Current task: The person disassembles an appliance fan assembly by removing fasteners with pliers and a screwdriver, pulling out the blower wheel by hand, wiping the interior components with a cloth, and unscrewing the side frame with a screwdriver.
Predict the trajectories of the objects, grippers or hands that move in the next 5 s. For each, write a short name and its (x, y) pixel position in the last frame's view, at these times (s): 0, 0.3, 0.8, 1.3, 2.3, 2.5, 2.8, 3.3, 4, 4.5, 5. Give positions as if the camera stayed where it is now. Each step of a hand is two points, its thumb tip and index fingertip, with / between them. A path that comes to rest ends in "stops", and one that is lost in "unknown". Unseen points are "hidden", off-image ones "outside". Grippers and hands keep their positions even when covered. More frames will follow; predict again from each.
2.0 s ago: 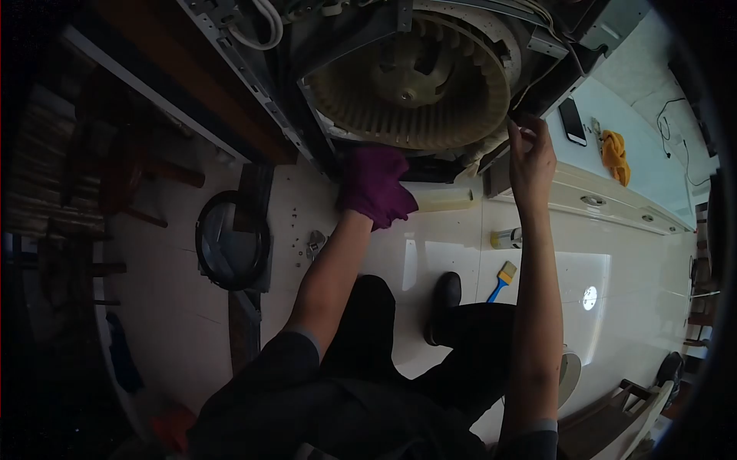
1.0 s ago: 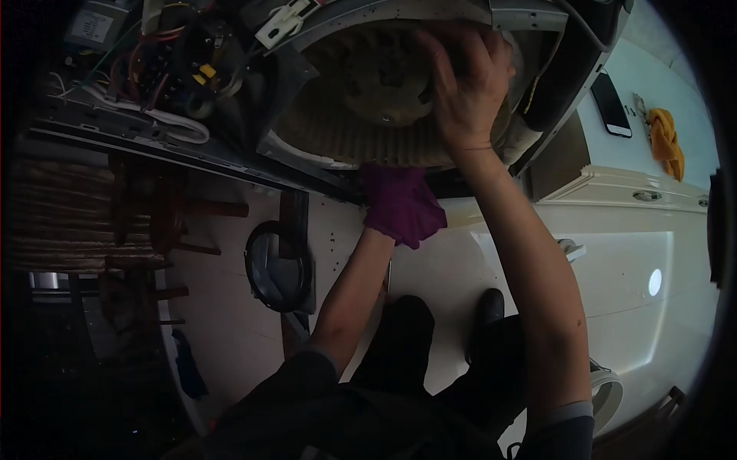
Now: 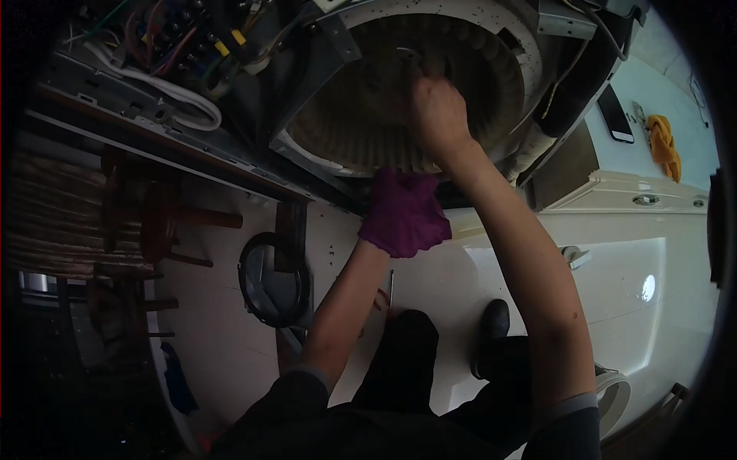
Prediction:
purple cloth: (404, 213) (409, 215) (411, 219) (409, 236) (381, 222) (360, 245) (302, 232) (304, 196) (310, 224) (422, 285) (241, 243)
beige blower wheel: (403, 94) (402, 100) (397, 97) (386, 99) (396, 102) (396, 99) (393, 104) (399, 101) (394, 105) (389, 100) (387, 100)
left hand: (427, 181)/(431, 186) (436, 197)/(430, 188) (450, 197)/(440, 173) (445, 198)/(435, 168) (406, 218)/(395, 188) (380, 244)/(364, 210) (332, 232)/(329, 195) (321, 195)/(321, 176) (324, 223)/(317, 197) (453, 282)/(446, 257) (214, 223)/(196, 180)
right hand: (401, 94)/(411, 73) (400, 106)/(418, 94) (399, 113)/(415, 98) (412, 109)/(415, 101) (406, 111)/(420, 98) (406, 110)/(421, 97) (402, 114)/(418, 99) (405, 122)/(420, 98) stops

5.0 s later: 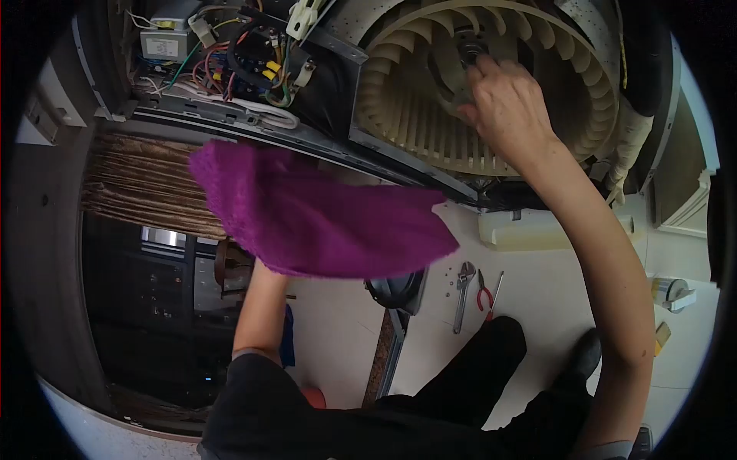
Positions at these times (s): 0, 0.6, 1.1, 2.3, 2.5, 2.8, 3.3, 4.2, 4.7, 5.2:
purple cloth: (317, 216) (378, 150) (360, 156) (346, 125) (340, 130) (341, 143) (427, 233) (405, 187) (406, 194) (422, 255)
left hand: (294, 199)/(283, 166) (361, 138)/(368, 97) (355, 150)/(343, 129) (341, 107)/(338, 87) (326, 102)/(331, 78) (304, 124)/(324, 92) (421, 216)/(412, 194) (410, 187)/(412, 167) (405, 192)/(409, 169) (401, 232)/(410, 223)
right hand: (473, 107)/(481, 83) (481, 97)/(479, 89) (476, 109)/(484, 88) (486, 102)/(486, 92) (487, 100)/(486, 90) (488, 102)/(483, 89) (492, 112)/(487, 105) (511, 113)/(506, 106) (497, 120)/(490, 113) (467, 207)/(456, 179)

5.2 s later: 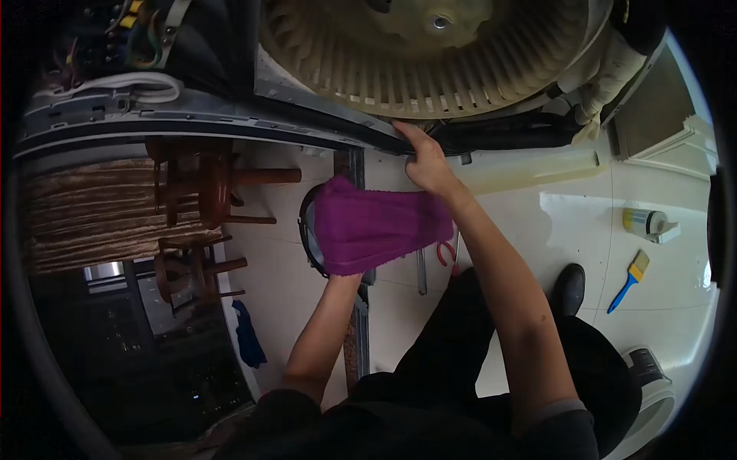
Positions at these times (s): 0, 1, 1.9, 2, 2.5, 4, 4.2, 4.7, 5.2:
purple cloth: (374, 225) (340, 150) (339, 150) (338, 149) (345, 155) (421, 171) (418, 173) (394, 172) (391, 164)
beige blower wheel: (426, 29) (426, 29) (428, 8) (429, 7) (431, 4) (433, 9) stops
left hand: (344, 203)/(350, 190) (334, 144)/(337, 114) (342, 148)/(348, 118) (344, 146)/(351, 115) (344, 151)/(351, 127) (387, 134)/(390, 120) (400, 134)/(403, 119) (416, 162)/(406, 149) (415, 166)/(402, 138)
right hand: (416, 158)/(398, 127) (398, 176)/(401, 137) (425, 105)/(422, 108) (423, 107)/(421, 108) (420, 111)/(420, 112) (552, 82)/(543, 88) (515, 109)/(505, 112) (435, 118)/(428, 109) (429, 121)/(423, 105)

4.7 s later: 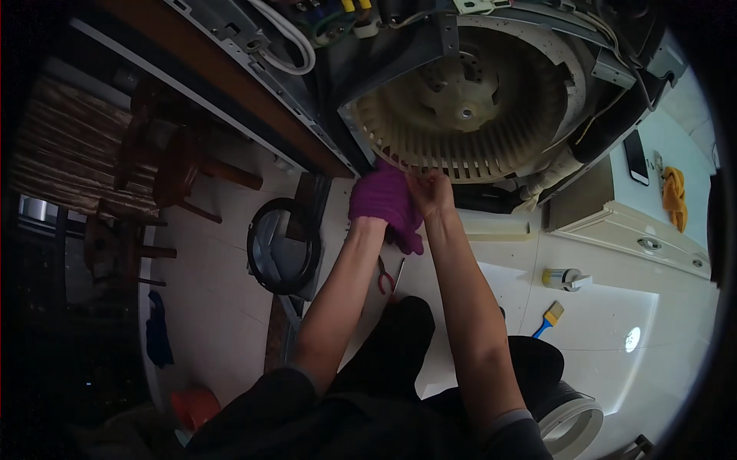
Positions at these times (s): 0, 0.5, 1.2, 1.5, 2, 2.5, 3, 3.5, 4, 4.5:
purple cloth: (386, 201) (384, 195) (352, 226) (325, 178) (324, 156) (340, 164) (383, 215) (436, 215) (426, 214) (440, 242)
left hand: (406, 198)/(399, 187) (403, 201)/(397, 179) (366, 215)/(366, 192) (354, 176)/(365, 150) (358, 170)/(363, 144) (354, 166)/(371, 144) (379, 191)/(381, 180) (422, 168)/(428, 166) (413, 178)/(410, 173) (448, 220)/(450, 205)
right hand: (424, 171)/(419, 163) (422, 172)/(419, 159) (422, 174)/(418, 160) (425, 173)/(418, 162) (429, 176)/(420, 168) (428, 178)/(419, 169) (532, 182)/(537, 175) (541, 156)/(544, 156) (533, 162)/(547, 160) (462, 239)/(443, 239)

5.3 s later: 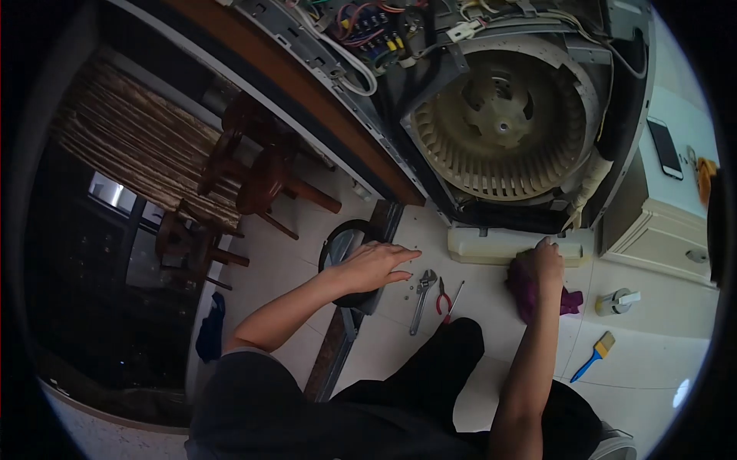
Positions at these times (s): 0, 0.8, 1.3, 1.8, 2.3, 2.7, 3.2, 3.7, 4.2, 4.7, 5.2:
left hand: (407, 278)/(416, 255) (372, 343)/(377, 327) (384, 351)/(389, 336) (388, 349)/(396, 335) (390, 356)/(399, 342) (382, 364)/(388, 351) (389, 369)/(395, 356) (392, 368)/(398, 356) (389, 355)/(396, 343) (230, 263)/(201, 189) (211, 250)/(182, 228)
right hand: (529, 249)/(545, 248) (432, 91)/(437, 92) (435, 85)/(439, 88) (442, 90)/(453, 88) (454, 66)/(455, 67) (461, 62)/(456, 65) (460, 60)/(455, 64) (457, 59)/(456, 63) (455, 63)/(456, 74) (273, 130)/(279, 101) (283, 372)/(303, 298)

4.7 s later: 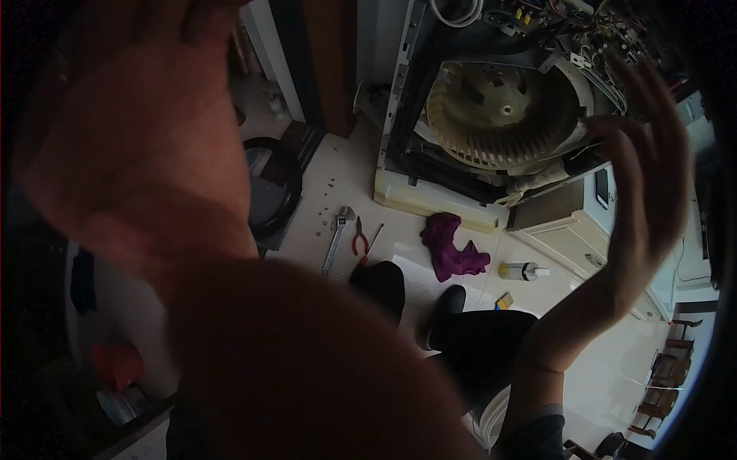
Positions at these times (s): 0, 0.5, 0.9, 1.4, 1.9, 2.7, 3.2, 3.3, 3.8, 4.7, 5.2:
red and black screwdriver: (370, 250) (370, 250) (370, 250) (370, 240) (400, 172) (393, 152) (388, 151) (387, 149) (386, 152) (391, 153) (362, 146)
left hand: (469, 228)/outside (228, 162)/(130, 91) (337, 223)/(332, 228) (367, 255)/(363, 246) (396, 144)/(403, 133) (404, 108)/(411, 106) (402, 106)/(409, 107) (402, 105)/(408, 109) (405, 109)/(406, 119) (403, 105)/(411, 118) (389, 91)/(398, 104)
right hand: (626, 110)/(609, 68) (674, 310)/(670, 280) (529, 256)/(521, 256) (460, 279)/(464, 254) (401, 186)/(385, 195) (401, 162)/(376, 168) (398, 164)/(372, 167) (397, 164)/(370, 165) (396, 165)/(372, 165) (375, 163)/(371, 172) (339, 180)/(338, 188)

